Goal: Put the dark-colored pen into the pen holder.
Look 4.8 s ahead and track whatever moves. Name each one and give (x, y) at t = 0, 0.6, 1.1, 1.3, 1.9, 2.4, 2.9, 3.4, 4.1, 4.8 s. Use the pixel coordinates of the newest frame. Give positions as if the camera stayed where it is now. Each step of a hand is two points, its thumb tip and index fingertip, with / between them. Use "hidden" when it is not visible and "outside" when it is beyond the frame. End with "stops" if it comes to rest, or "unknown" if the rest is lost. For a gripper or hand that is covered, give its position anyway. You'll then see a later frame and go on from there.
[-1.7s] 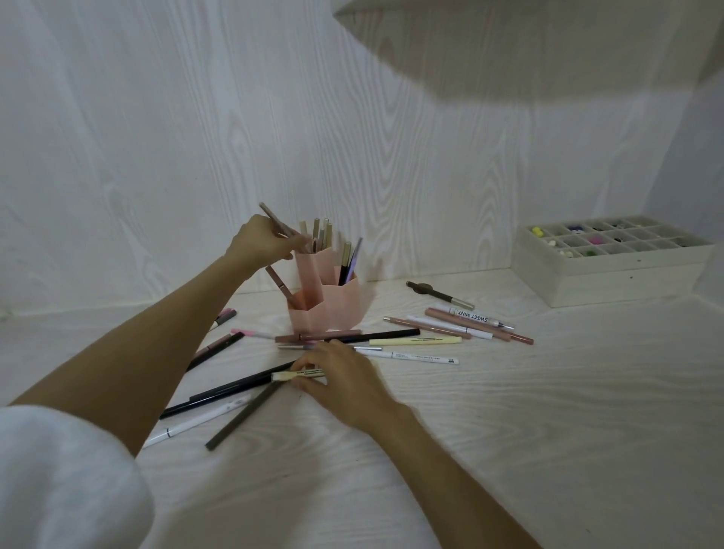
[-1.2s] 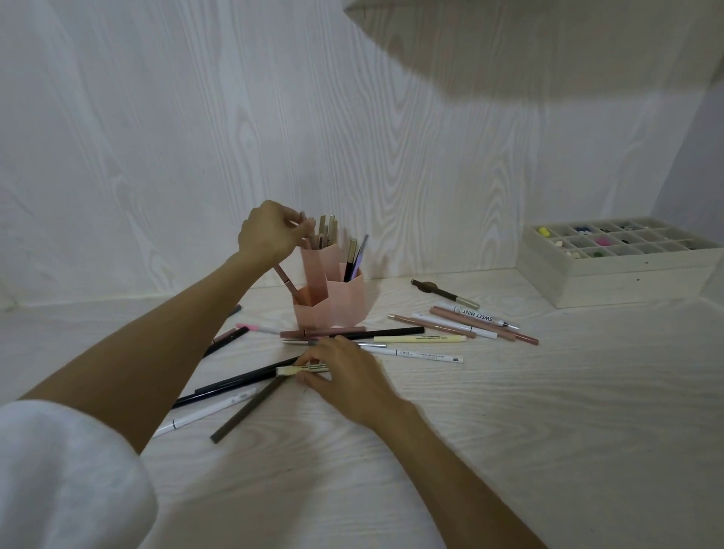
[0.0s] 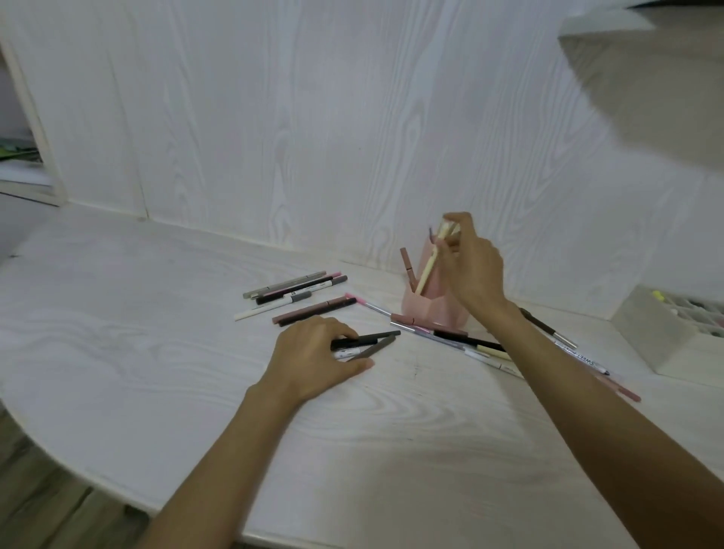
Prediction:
cream pen: (432, 259) (414, 265) stops
white pen: (348, 354) (348, 354) (348, 354) (342, 356) (424, 255) (483, 261) (474, 274) stops
gray-brown pen: (371, 349) (371, 349) (368, 363) (412, 361) (420, 358) (418, 356) (418, 347) (485, 298) (419, 270) (415, 272)
white patterned pen: (530, 383) (530, 383) (530, 383) (530, 383) (530, 383) (530, 383) (530, 383) (530, 383) (530, 383) (489, 421)
left hand: (373, 358)/(359, 337) (327, 301)/(333, 312) (343, 334)/(337, 334) (353, 359)/(343, 353) (428, 222)/(423, 214) (478, 262)/(470, 255) (428, 271)/(417, 272) (378, 342)/(358, 324) (376, 346)/(358, 325) (371, 343)/(361, 331)
right hand: (441, 235)/(446, 217) (424, 254)/(412, 224) (387, 361)/(378, 339) (419, 361)/(415, 352) (427, 359)/(424, 353) (429, 358)/(428, 350) (434, 346)/(431, 338) (476, 305)/(500, 283) (422, 258)/(411, 243) (451, 394)/(452, 392)

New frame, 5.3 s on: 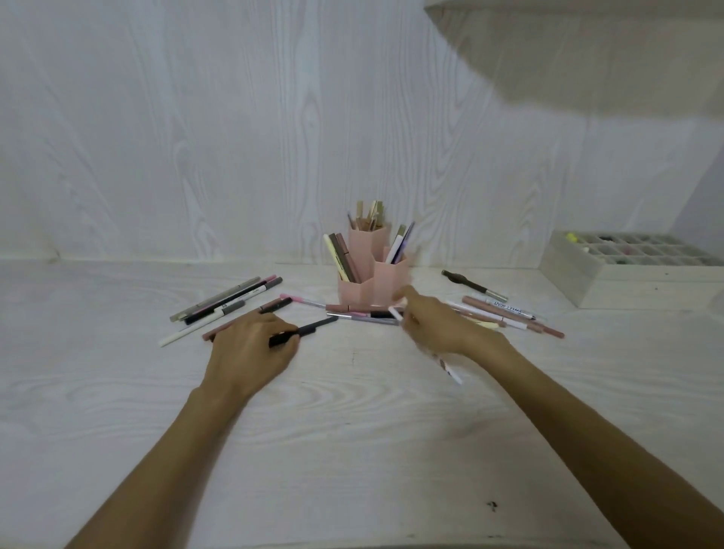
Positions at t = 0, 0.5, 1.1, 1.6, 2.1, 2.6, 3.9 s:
white patterned pen: (428, 346) (447, 227) (406, 245) stops
black pen: (292, 334) (288, 319) (257, 295) (211, 276) (362, 195) (367, 220) (362, 224)
slim dark green pencil: (316, 324) (316, 324) (316, 324) (316, 324) (316, 324) (316, 324) (294, 327)
left hand: (291, 337)/(298, 335) (288, 322)/(291, 317) (260, 296)/(255, 271) (180, 261)/(157, 240) (357, 173)/(345, 161) (346, 227)/(363, 205) (268, 320)/(275, 321)
right hand: (408, 318)/(396, 305) (472, 212)/(491, 196) (434, 233)/(440, 211) (355, 339)/(347, 334) (360, 338)/(348, 334) (364, 333)/(350, 328) (383, 320)/(373, 310)

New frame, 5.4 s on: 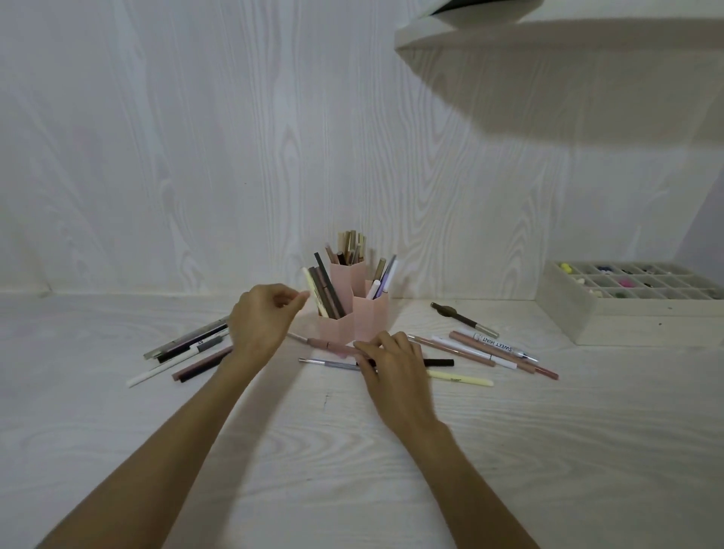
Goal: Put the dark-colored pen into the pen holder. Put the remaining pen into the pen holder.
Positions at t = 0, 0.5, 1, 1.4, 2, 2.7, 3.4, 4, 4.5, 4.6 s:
dusty pink pen: (339, 349) (402, 288) (381, 237) (373, 274) (377, 275) (377, 275) (377, 275) (377, 275) hidden hidden
slim lilac and silver pen: (343, 366) (343, 366) (343, 366) (343, 366) (354, 417) (293, 208) (345, 249) hidden hidden hidden
cream pen: (456, 378) (456, 378) (456, 378) (456, 378) (435, 412) (381, 369) (382, 368) (397, 333) (340, 262) (337, 264)
black pen: (206, 368) (206, 368) (206, 368) (206, 368) (206, 368) (206, 368) (206, 368) (248, 354) (235, 355) (236, 355)
left hand: (306, 287)/(301, 297) (253, 352)/(231, 340) (249, 358)/(236, 341) (240, 357)/(244, 351) (344, 420)/(346, 401) (304, 209)/(294, 207) (342, 242)/(343, 243) (258, 361)/(258, 349) (237, 356)/(247, 345) (237, 356)/(246, 347)
right hand: (359, 350)/(353, 339) (373, 313)/(376, 307) (365, 258)/(387, 194) (366, 259)/(363, 255) (397, 409)/(399, 398) (373, 365)/(366, 358) (376, 363)/(369, 355) (395, 326)/(396, 303) (341, 243)/(344, 219) (336, 243)/(341, 222)

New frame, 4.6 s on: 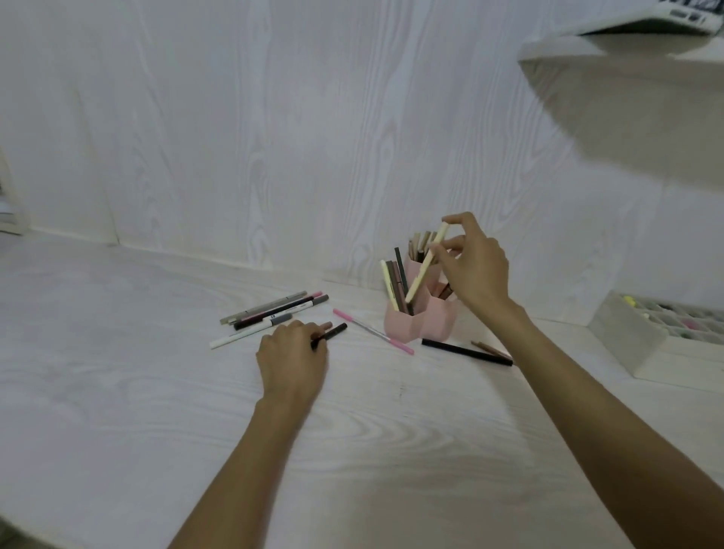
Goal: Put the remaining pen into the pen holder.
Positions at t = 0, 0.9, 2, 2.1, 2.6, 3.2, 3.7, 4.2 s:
cream pen: (427, 263) (403, 285) stops
black pen: (327, 335) (328, 335) (381, 250) (406, 257) (402, 267) (398, 286) stops
slim pink and silver pen: (373, 332) (373, 332) (380, 340) (388, 345) (391, 348) (391, 346) (404, 335) (485, 218)
left hand: (314, 336)/(320, 328) (317, 336)/(321, 323) (393, 247)/(385, 247) (420, 252)/(410, 251) (414, 261)/(398, 259) (405, 273)/(391, 291) (310, 332)/(309, 329) (308, 332)/(313, 329)
right hand: (434, 242)/(442, 224) (414, 275)/(398, 245) (413, 353)/(402, 354) (418, 355)/(402, 348) (427, 356)/(408, 345) (421, 351)/(416, 349) (426, 338)/(430, 330) (514, 206)/(528, 188)

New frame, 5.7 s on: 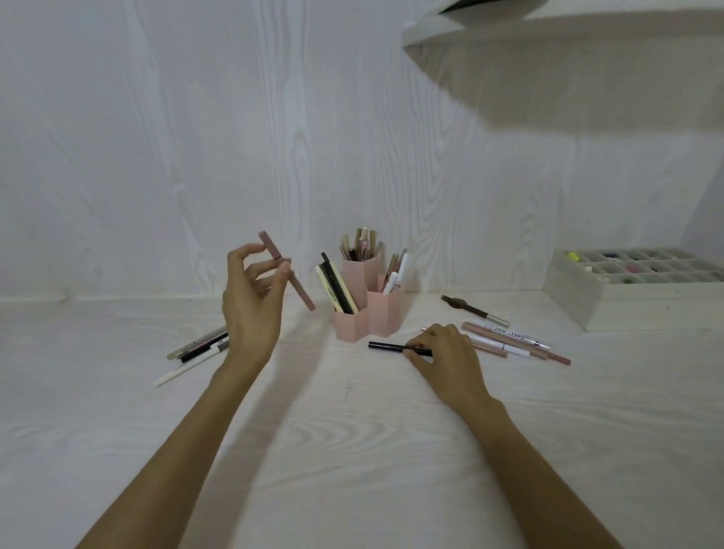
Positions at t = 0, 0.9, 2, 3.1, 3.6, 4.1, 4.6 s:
dusty pink pen: (287, 272) (387, 275) (396, 279) stops
black pen: (404, 349) (405, 349) (423, 300) (342, 285) stops
slim rose-gold pencil: (481, 346) (481, 346) (481, 346) (481, 346) (422, 388) (394, 362) (395, 361)
white pen with gray cap: (195, 363) (195, 363) (195, 363) (195, 363) (212, 366) (224, 321) (379, 245)
left hand: (284, 262)/(265, 245) (372, 277)/(386, 259) (237, 356)/(244, 344) (238, 349)/(244, 335) (247, 353)/(257, 350) (232, 319)/(230, 307) (374, 213)/(374, 205)
right hand: (407, 344)/(405, 341) (409, 344)/(407, 341) (422, 297)/(445, 263) (341, 259)/(321, 237) (379, 373)/(383, 371) (368, 356)/(366, 354) (370, 355)/(366, 350)

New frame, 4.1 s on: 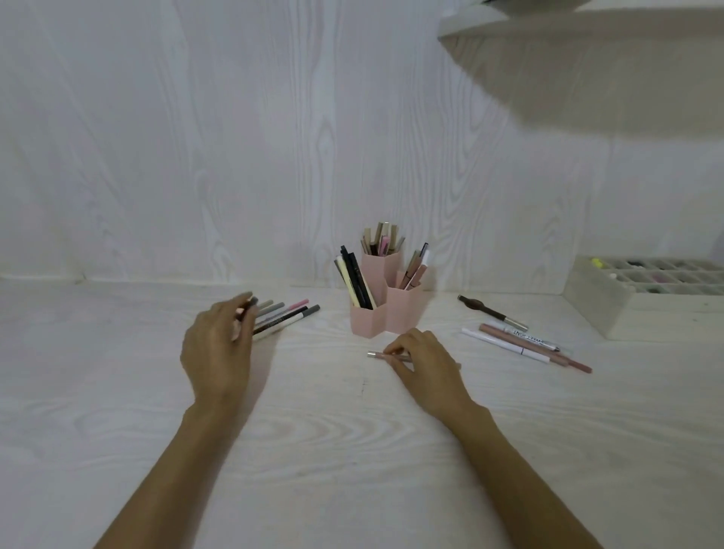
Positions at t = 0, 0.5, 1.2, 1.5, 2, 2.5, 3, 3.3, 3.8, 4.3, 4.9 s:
slim rose-gold pencil: (409, 360) (405, 359) (407, 355) (421, 308) (412, 223) (401, 268) (401, 268) hidden hidden hidden hidden
white pen with gray cap: (244, 309) (407, 240) (404, 279) (404, 279) (404, 279) hidden hidden hidden hidden hidden hidden
black pen with white lettering: (278, 320) (278, 320) (278, 320) (277, 322) (272, 327) (276, 327) (275, 334) (270, 328) (338, 240) (397, 270) (393, 276)
white pen with gray cap: (285, 324) (285, 324) (285, 324) (285, 324) (285, 324) (285, 324) (314, 338) (366, 348) (391, 347) (395, 346) (397, 334)
left hand: (252, 307)/(250, 295) (403, 207)/(403, 199) (277, 311)/(287, 297) (251, 343)/(256, 331) (255, 341)/(260, 330) (256, 342)/(264, 327) (263, 341)/(269, 334) (266, 329)/(266, 327) (330, 218)/(312, 206) (399, 277)/(396, 273) (241, 337)/(229, 314)
right hand: (386, 352)/(383, 349) (388, 352)/(384, 346) (392, 345)/(388, 342) (427, 328)/(418, 289) (413, 209)/(431, 182) (409, 241)/(408, 234) (316, 347)/(301, 333) (369, 370)/(359, 367) (392, 352)/(388, 342) (395, 346)/(396, 342) (409, 338)/(414, 321)

